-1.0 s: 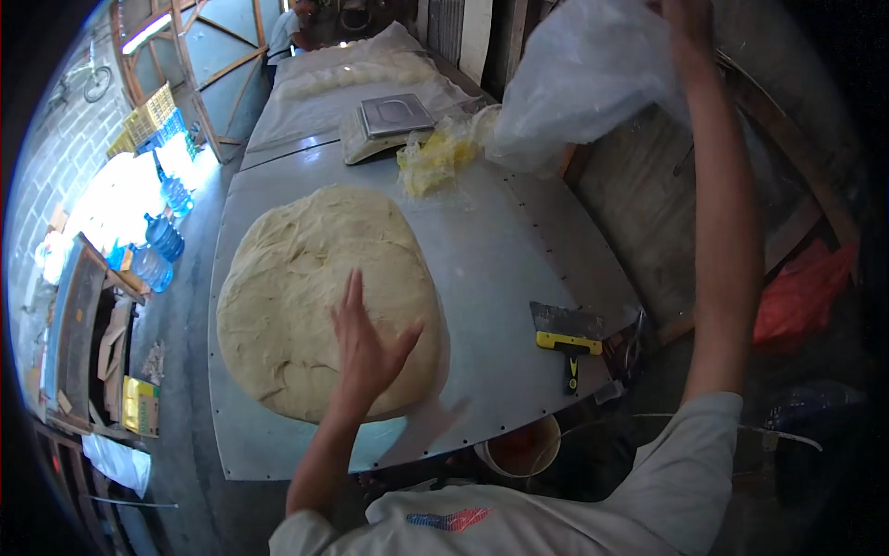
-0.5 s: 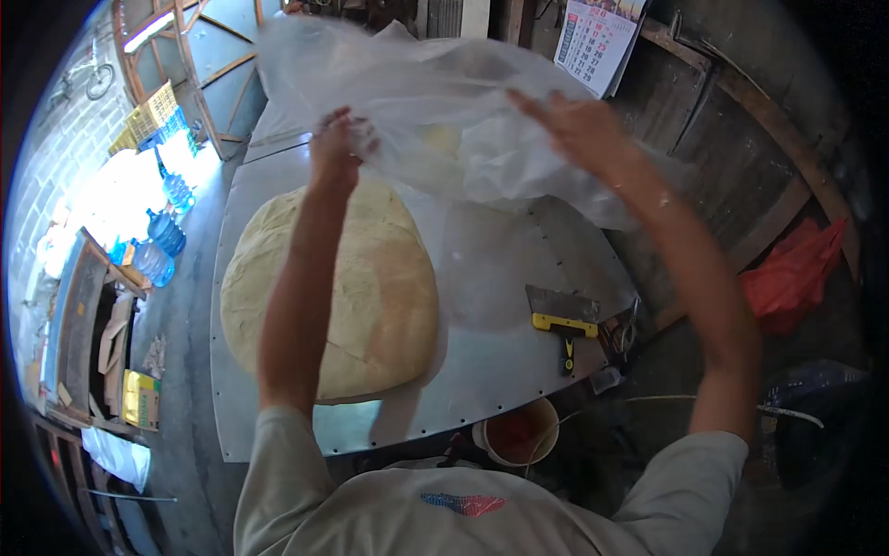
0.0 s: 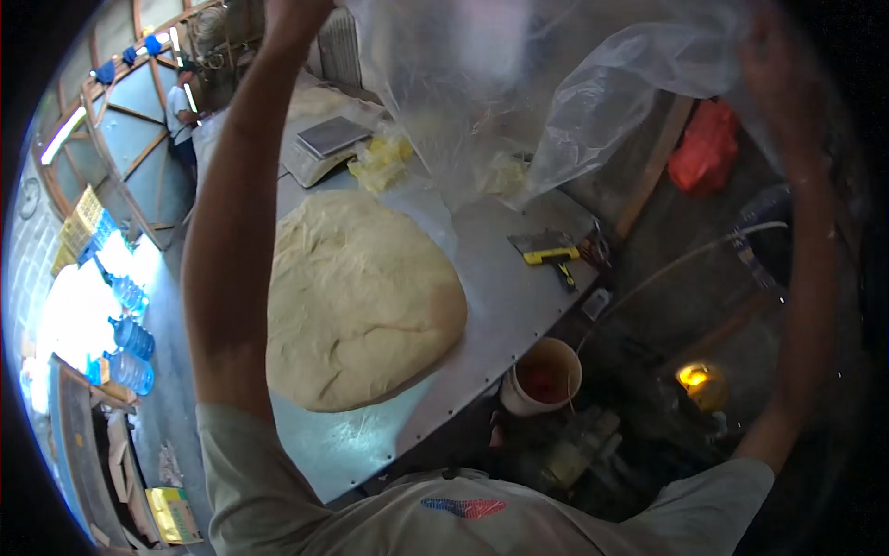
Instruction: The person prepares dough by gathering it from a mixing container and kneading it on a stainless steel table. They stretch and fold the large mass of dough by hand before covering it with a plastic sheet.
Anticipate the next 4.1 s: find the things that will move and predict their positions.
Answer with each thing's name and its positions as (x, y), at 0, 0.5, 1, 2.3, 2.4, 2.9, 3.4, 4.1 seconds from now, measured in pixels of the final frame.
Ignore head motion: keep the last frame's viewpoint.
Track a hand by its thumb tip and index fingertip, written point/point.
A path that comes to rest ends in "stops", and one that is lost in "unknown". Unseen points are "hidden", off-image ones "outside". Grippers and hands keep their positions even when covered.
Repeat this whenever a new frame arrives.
large translucent plastic sheet: (535, 86) (722, 337) (687, 539) (448, 301) (335, 156) (319, 189) (296, 277) (347, 302)
left hand: outside (702, 274)/(699, 240) (447, 423)/(474, 415) (359, 30)/(365, 24) outside (241, 199)/(246, 198) (214, 244)/(219, 246) (259, 258)/(257, 257)
right hand: (762, 62)/(754, 23) (743, 325)/(863, 304) unknown

